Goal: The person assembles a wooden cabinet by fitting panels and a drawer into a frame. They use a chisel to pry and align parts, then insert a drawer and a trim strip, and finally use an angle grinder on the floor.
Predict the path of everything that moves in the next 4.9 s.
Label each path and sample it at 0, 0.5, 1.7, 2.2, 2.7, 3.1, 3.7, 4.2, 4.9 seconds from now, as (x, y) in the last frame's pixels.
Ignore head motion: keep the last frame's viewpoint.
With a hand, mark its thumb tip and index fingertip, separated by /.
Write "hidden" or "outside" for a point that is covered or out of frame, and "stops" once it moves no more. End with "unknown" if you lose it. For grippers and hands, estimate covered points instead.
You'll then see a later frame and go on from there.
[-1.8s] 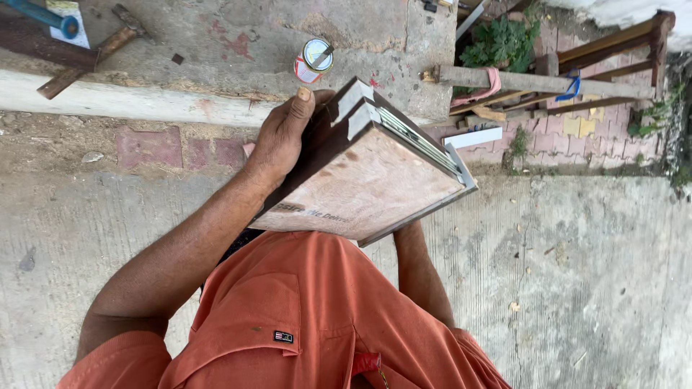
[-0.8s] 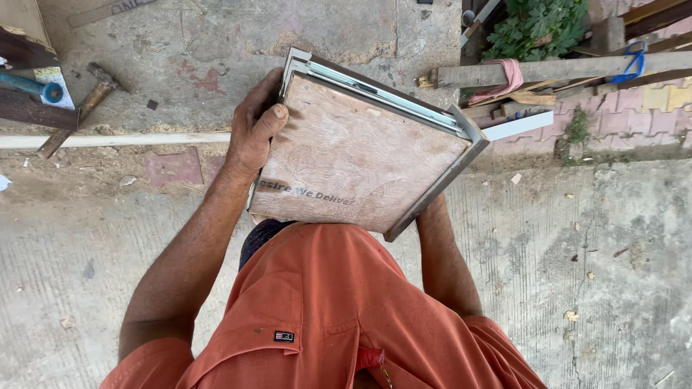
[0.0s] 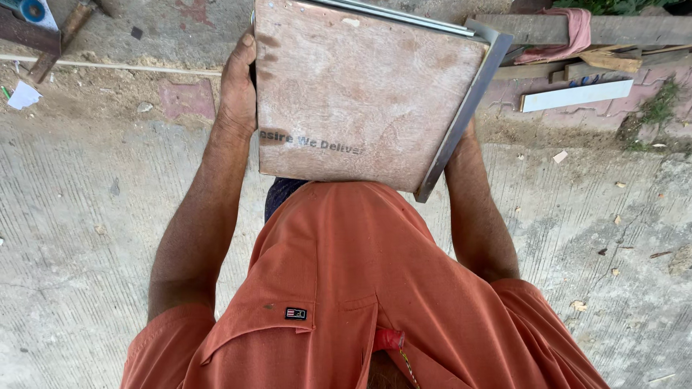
wooden drawer: (370, 95) (371, 110) (350, 100) (359, 101) (361, 119) (367, 79) outside outside outside
left hand: (247, 46)/(267, 25) (263, 51)/(289, 55) (253, 47)/(280, 44) (261, 47)/(286, 46) (270, 51)/(293, 61) (277, 42)/(325, 44) (275, 175)/(276, 171) (275, 183)/(263, 172) (277, 203)/(266, 197)
right hand: (452, 75)/(428, 73) (452, 88)/(429, 86) (465, 78)/(443, 72) (471, 82)/(442, 80) (475, 79)/(447, 75) (453, 40)/(437, 9) (367, 12)/(358, 2) (354, 55)/(350, 40) outside

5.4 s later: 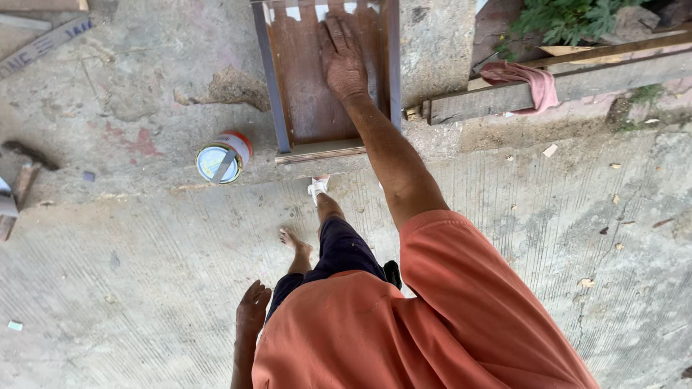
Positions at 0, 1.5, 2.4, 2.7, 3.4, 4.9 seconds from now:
left hand: (271, 284)/(260, 274) (265, 282)/(256, 270) (266, 272)/(255, 261) (267, 266)/(255, 255) (267, 259)/(254, 247) (118, 287)/(112, 277)
right hand: (317, 34)/outside (267, 42)/(259, 5) (269, 15)/outside (266, 13)/outside (268, 78)/(273, 43) (258, 233)/(267, 216)

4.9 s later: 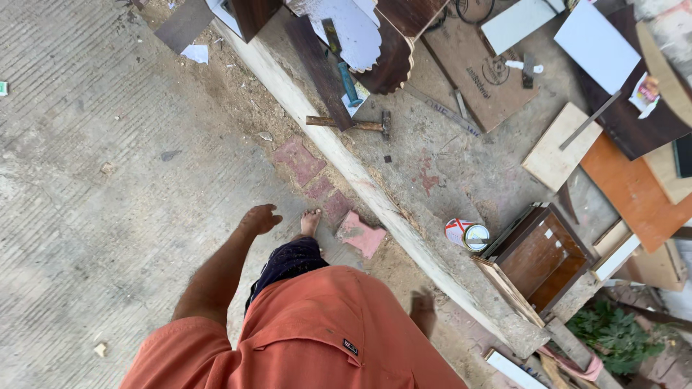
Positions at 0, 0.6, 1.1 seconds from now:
left hand: (287, 216)/(278, 202) (262, 257)/(254, 241) (212, 201)/(205, 191)
right hand: (415, 289)/(421, 284) (365, 279)/(373, 266) (318, 153)/(317, 134)

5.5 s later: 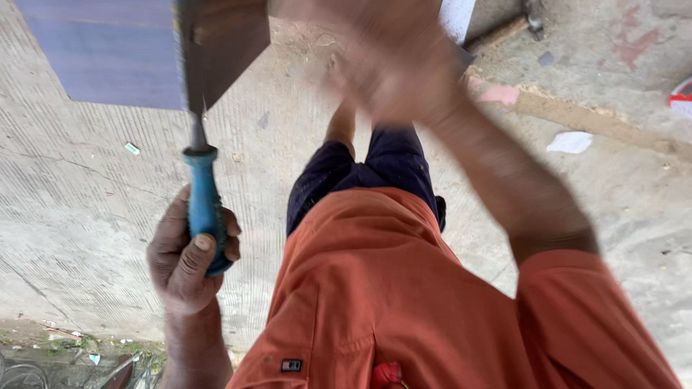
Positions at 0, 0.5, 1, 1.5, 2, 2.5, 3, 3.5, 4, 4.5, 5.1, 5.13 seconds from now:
blue-handled chisel: (199, 146) (168, 127) (171, 120) (187, 145) (208, 152) (209, 171) (225, 166) (213, 156) (263, 143) (383, 53) outside outside
left hand: (209, 238)/(204, 186) (160, 202)/(167, 156) (160, 219)/(157, 167) (174, 239)/(168, 189) (202, 248)/(190, 201) (212, 260)/(206, 216) (230, 249)/(218, 206) (218, 237)/(204, 191) (301, 209)/(289, 157) (407, 76)/(429, 26) outside outside

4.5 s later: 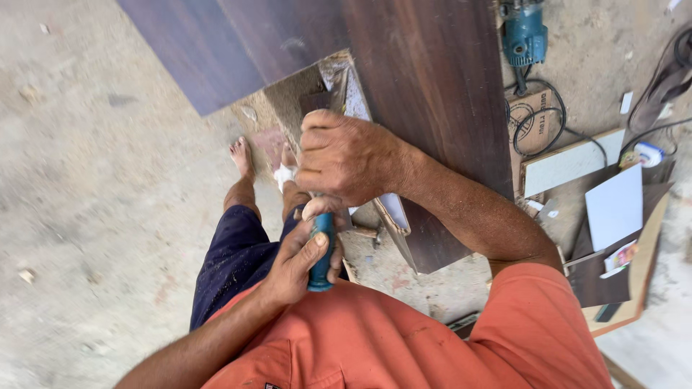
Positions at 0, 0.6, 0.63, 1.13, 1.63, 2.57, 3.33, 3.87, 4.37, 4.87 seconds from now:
blue-handled chisel: (323, 219) (381, 204) (382, 203) (383, 181) (383, 181) (282, 217) (294, 174) (333, 132) (346, 152) (344, 139)
left hand: (324, 238)/(343, 220) (383, 222)/(407, 213) (384, 219)/(408, 211) (391, 208)/(413, 202) (390, 209)/(413, 201) (278, 283)/(272, 252) (229, 172)/(258, 144) (271, 108)/(328, 94) (294, 126)/(346, 123) (299, 104)/(353, 107)
right hand: (294, 222)/(313, 181) (343, 227)/(338, 167) (342, 224)/(337, 166) (332, 191)/(341, 153) (334, 186)/(353, 154) (408, 159)/(422, 119) (370, 247)/(433, 231) (366, 136)/(412, 122) (369, 153)/(403, 150) (346, 132)/(396, 135)

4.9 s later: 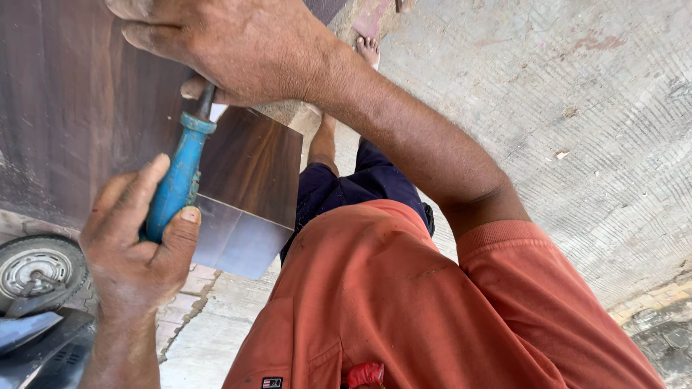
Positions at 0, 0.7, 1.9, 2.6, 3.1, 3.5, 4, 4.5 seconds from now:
blue-handled chisel: (200, 117) (210, 90) (201, 105) (320, 119) (398, 41) (417, 4) (427, 3) outside
left hand: (190, 207)/(156, 163) (198, 175)/(171, 132) (177, 186)/(156, 151) (331, 193)/(347, 173) (444, 109)/(427, 74) (493, 79)/(462, 50) (513, 78)/(471, 50) (535, 61)/(518, 31)
right hand: (202, 99)/(150, 38) (188, 104)/(142, 38) (196, 88)/(149, 51) (294, 90)/(280, 92) (372, 36)/(343, 37) outside/(349, 14) outside/(373, 19) outside

